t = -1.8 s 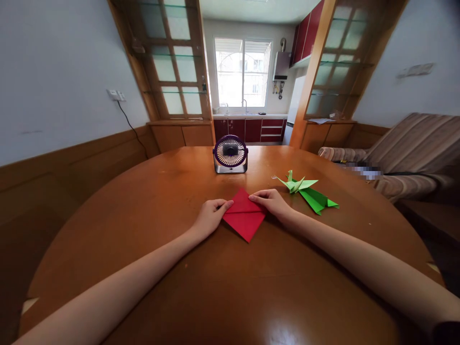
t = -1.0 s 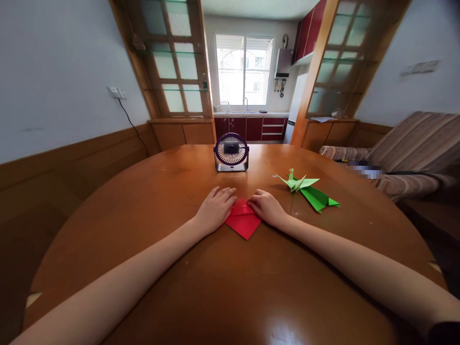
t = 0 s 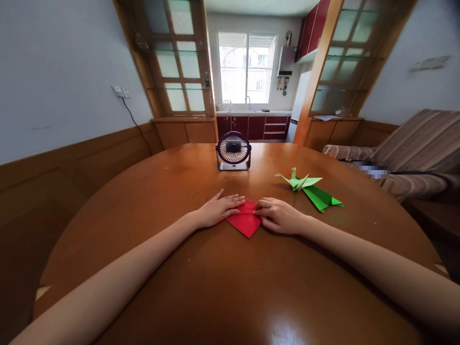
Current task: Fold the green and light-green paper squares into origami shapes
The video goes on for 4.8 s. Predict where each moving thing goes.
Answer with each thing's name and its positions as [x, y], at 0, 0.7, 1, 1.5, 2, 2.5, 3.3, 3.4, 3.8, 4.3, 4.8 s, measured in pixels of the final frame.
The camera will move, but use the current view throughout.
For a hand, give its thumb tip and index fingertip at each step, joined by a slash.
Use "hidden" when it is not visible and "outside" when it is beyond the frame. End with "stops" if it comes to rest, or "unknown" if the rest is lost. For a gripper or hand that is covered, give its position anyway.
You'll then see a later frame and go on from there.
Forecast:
red origami paper: [245, 218] [247, 218] [246, 216] [246, 216] [243, 217] [242, 216] [241, 210] [239, 209] [241, 200] [249, 202] [250, 215]
left hand: [240, 212]/[248, 203] [244, 212]/[246, 204] [228, 212]/[234, 196] [225, 218]/[230, 215] [235, 217]/[234, 223] [222, 210]/[220, 218] [231, 206]/[230, 205] [231, 203]/[229, 199] [240, 208]/[237, 191] [245, 227]/[252, 209] [238, 230]/[246, 220]
right hand: [261, 219]/[253, 218] [273, 217]/[272, 221] [273, 217]/[272, 221] [270, 214]/[270, 218] [253, 223]/[243, 216] [254, 223]/[247, 216] [246, 209]/[240, 201] [245, 206]/[240, 196] [245, 189]/[241, 186] [254, 189]/[251, 184] [258, 208]/[255, 209]

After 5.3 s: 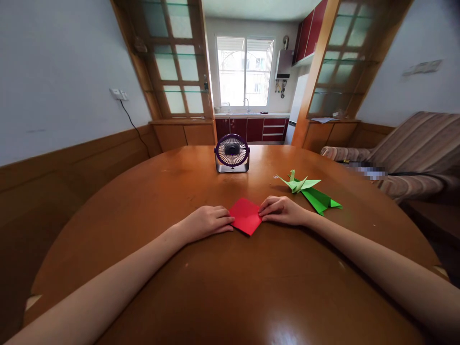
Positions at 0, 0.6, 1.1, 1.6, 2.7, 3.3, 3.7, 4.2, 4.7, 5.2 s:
red origami paper: [246, 217] [244, 207] [243, 205] [243, 208] [252, 209] [255, 210] [254, 209] [252, 208] [250, 209] [245, 208]
left hand: [233, 229]/[236, 225] [231, 208]/[232, 213] [228, 214]/[226, 212] [226, 214]/[222, 207] [255, 219]/[256, 205] [250, 213]/[258, 207] [252, 216]/[260, 208] [255, 232]/[260, 209] [249, 233]/[259, 211] [230, 231]/[240, 216]
right hand: [265, 220]/[259, 219] [263, 212]/[265, 216] [260, 207]/[265, 213] [259, 207]/[265, 212] [261, 207]/[264, 210] [271, 212]/[264, 213] [274, 218]/[263, 216] [274, 221]/[260, 217] [271, 222]/[257, 218] [267, 222]/[254, 214]

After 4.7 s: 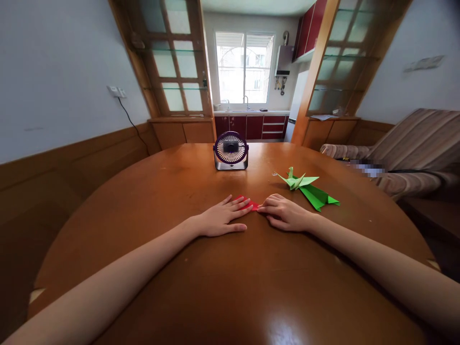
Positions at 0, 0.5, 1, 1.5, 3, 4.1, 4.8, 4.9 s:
red origami paper: [248, 205] [243, 204] [240, 205] [247, 204] [244, 198] [238, 209] [236, 215] [237, 215]
left hand: [247, 229]/[257, 207] [228, 227]/[238, 212] [214, 216]/[224, 214] [242, 215]/[242, 207] [239, 198]/[240, 189] [241, 197]/[240, 198] [237, 208]/[236, 204] [236, 209]/[235, 203]
right hand: [269, 218]/[255, 214] [265, 218]/[252, 211] [268, 216]/[259, 215] [266, 213]/[265, 218] [254, 197]/[246, 188] [246, 205]/[252, 195] [244, 214]/[241, 215] [243, 215]/[242, 214]

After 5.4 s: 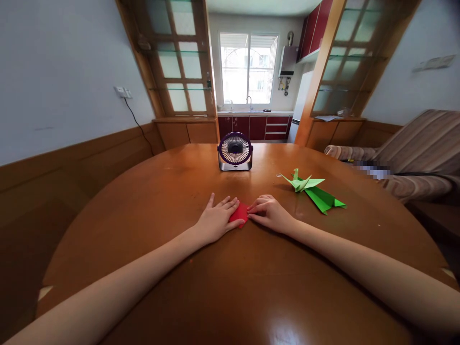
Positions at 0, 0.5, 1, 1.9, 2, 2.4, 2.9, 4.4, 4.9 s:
red origami paper: [240, 215] [241, 216] [240, 214] [241, 214] [241, 213] [242, 214] [244, 211] [243, 198] [244, 191]
left hand: [245, 222]/[243, 203] [236, 226]/[239, 212] [233, 221]/[236, 220] [232, 212]/[226, 214] [232, 213]/[226, 213] [231, 215]/[229, 212] [233, 209]/[233, 211] [222, 199]/[228, 198] [219, 192]/[217, 191]
right hand: [248, 217]/[246, 216] [251, 220]/[249, 217] [253, 221]/[245, 218] [248, 206]/[251, 206] [248, 205]/[250, 208] [250, 210]/[252, 211] [254, 213]/[250, 203] [262, 199]/[257, 195] [272, 192]/[271, 190]

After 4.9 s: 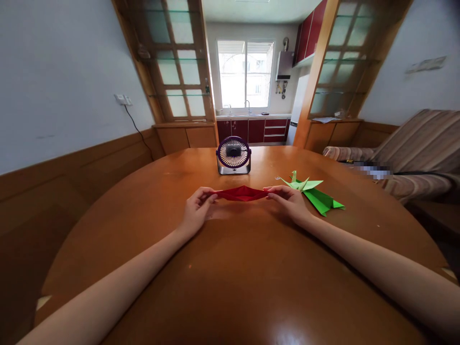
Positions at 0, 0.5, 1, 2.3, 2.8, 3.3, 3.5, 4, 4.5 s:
red origami paper: [242, 195] [244, 205] [244, 211] [242, 212] [244, 213] [245, 213] [242, 213] [243, 209] [249, 213]
left hand: [218, 196]/[216, 195] [221, 201]/[215, 197] [225, 208]/[233, 202] [248, 241]/[245, 212] [249, 246]/[246, 214] [240, 233]/[239, 218] [231, 218]/[230, 215] [222, 212]/[230, 211] [242, 227]/[246, 223]
right hand: [270, 195]/[269, 193] [268, 199]/[268, 195] [265, 207]/[254, 202] [258, 237]/[243, 215] [264, 233]/[248, 216] [268, 221]/[257, 223] [266, 221]/[256, 220] [265, 210]/[261, 189] [265, 214]/[253, 201]

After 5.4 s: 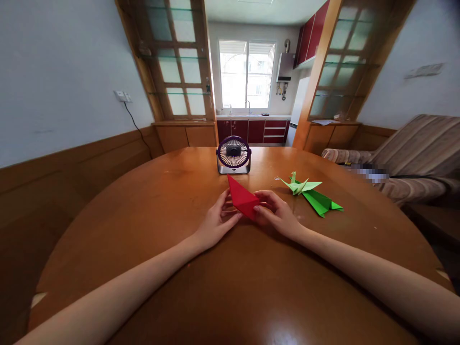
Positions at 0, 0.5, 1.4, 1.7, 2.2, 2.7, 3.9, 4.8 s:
red origami paper: [243, 199] [236, 196] [245, 203] [245, 207] [240, 197] [250, 202] [245, 213] [250, 221]
left hand: [240, 214]/[236, 190] [241, 210]/[240, 197] [243, 220]/[240, 189] [246, 222]/[240, 189] [238, 212]/[239, 187] [238, 204]/[231, 206] [241, 207]/[243, 200] [245, 214]/[246, 201]
right hand: [256, 208]/[254, 197] [251, 213]/[248, 203] [256, 214]/[253, 191] [255, 217]/[252, 193] [254, 215]/[248, 195] [256, 209]/[251, 207] [256, 210]/[252, 206] [255, 226]/[242, 219]

